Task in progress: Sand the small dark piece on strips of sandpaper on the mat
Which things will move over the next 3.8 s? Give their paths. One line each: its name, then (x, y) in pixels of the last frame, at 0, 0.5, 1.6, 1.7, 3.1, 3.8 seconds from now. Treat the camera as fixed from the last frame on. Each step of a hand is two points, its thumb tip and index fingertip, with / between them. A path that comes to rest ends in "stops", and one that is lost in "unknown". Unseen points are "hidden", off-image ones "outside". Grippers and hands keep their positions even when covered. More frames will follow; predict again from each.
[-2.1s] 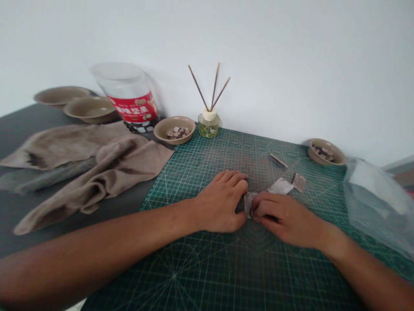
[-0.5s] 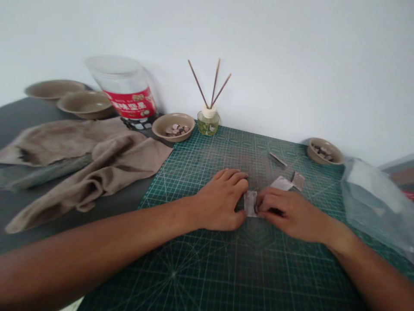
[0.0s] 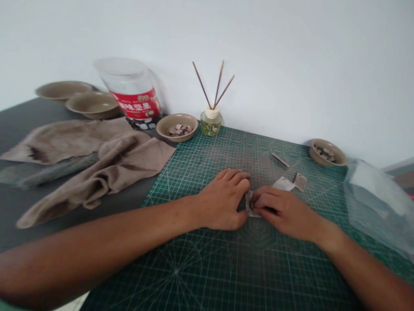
small dark piece: (252, 203) (253, 195) (254, 213) (251, 211) (253, 210) (249, 203)

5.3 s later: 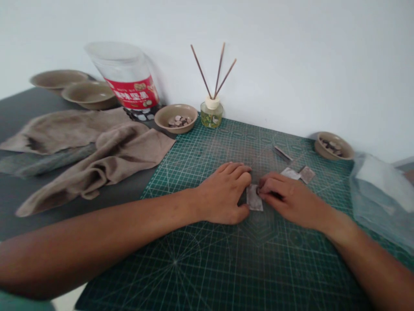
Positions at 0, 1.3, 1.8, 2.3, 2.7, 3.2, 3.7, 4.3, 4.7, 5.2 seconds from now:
small dark piece: (258, 190) (257, 186) (254, 203) (258, 189) (271, 189) (271, 185) (275, 193) (265, 181) (263, 177) (275, 195)
left hand: (248, 207)/(249, 190) (248, 207)/(249, 188) (247, 206)/(249, 190) (249, 207)/(250, 190) (269, 203)/(266, 186) (264, 192)/(272, 187) (266, 199)/(277, 195) (263, 191)/(270, 179) (261, 186)/(267, 173) (272, 206)/(280, 193)
right hand: (261, 201)/(261, 206) (261, 198)/(260, 202) (260, 202)/(260, 208) (261, 196)/(260, 200) (278, 193)/(280, 197) (281, 192)/(278, 195) (281, 197)/(278, 199) (279, 202)/(272, 207) (268, 202)/(255, 192) (288, 192)/(263, 199)

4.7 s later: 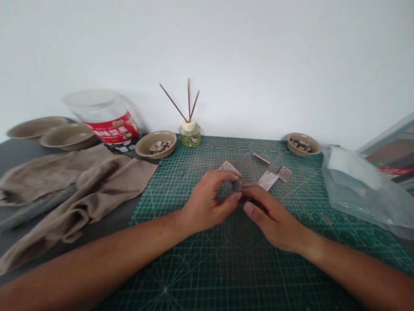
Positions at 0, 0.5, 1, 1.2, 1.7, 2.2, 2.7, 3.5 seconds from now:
small dark piece: (237, 186) (248, 200) (248, 201) (247, 202) (246, 218) (248, 215) (238, 205) (226, 194)
left hand: (237, 195)/(239, 182) (248, 211)/(252, 197) (246, 210)/(255, 197) (242, 209)/(257, 197) (252, 235)/(260, 220) (254, 223)/(258, 221) (254, 211)/(251, 223) (230, 172)/(232, 190)
right hand: (244, 207)/(233, 201) (257, 195)/(239, 206) (257, 195)/(238, 205) (253, 202)/(238, 198) (254, 230)/(237, 216) (255, 227)/(238, 214) (250, 233)/(240, 223) (283, 172)/(285, 171)

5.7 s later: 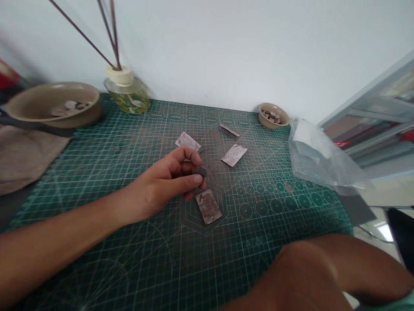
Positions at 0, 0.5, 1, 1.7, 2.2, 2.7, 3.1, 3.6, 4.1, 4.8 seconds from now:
small dark piece: (199, 173) (203, 177) (204, 178) (198, 191) (203, 190) (207, 188) (207, 189) (204, 190) (210, 188) (211, 197)
left hand: (202, 179)/(198, 167) (205, 181)/(203, 169) (205, 185)/(204, 171) (209, 205)/(205, 192) (208, 209)/(211, 181) (202, 205)/(206, 179) (202, 205)/(204, 185) stops

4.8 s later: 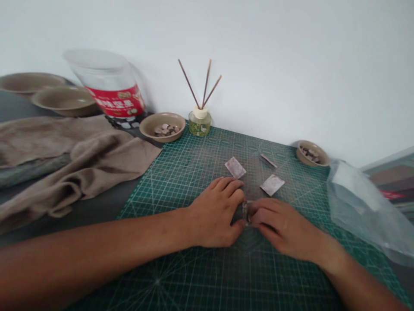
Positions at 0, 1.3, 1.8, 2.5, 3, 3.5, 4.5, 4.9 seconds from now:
small dark piece: (250, 216) (253, 208) (245, 205) (245, 201) (250, 217) (246, 204) (246, 207) (251, 201)
right hand: (254, 217)/(251, 224) (258, 214)/(254, 219) (255, 214)/(251, 219) (255, 209)/(252, 213) (253, 218)/(251, 223) (256, 211)/(251, 214) (254, 213)/(250, 215) (255, 209)/(251, 212)

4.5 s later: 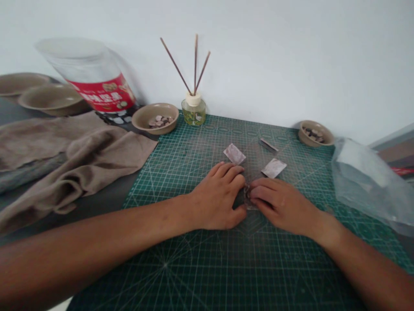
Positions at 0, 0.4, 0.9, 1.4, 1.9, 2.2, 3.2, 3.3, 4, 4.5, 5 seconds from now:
small dark piece: (248, 194) (253, 187) (250, 199) (253, 184) (253, 199) (256, 196) (256, 191) (253, 202) (252, 202) (252, 185) (251, 205)
right hand: (257, 198)/(252, 201) (257, 195)/(253, 197) (257, 200)/(253, 204) (259, 194)/(256, 197) (257, 203)/(254, 206) (258, 202)/(255, 205) (259, 198)/(258, 203) (257, 206)/(256, 209) (257, 204)/(254, 207) (258, 193)/(255, 196) (256, 205)/(255, 210)

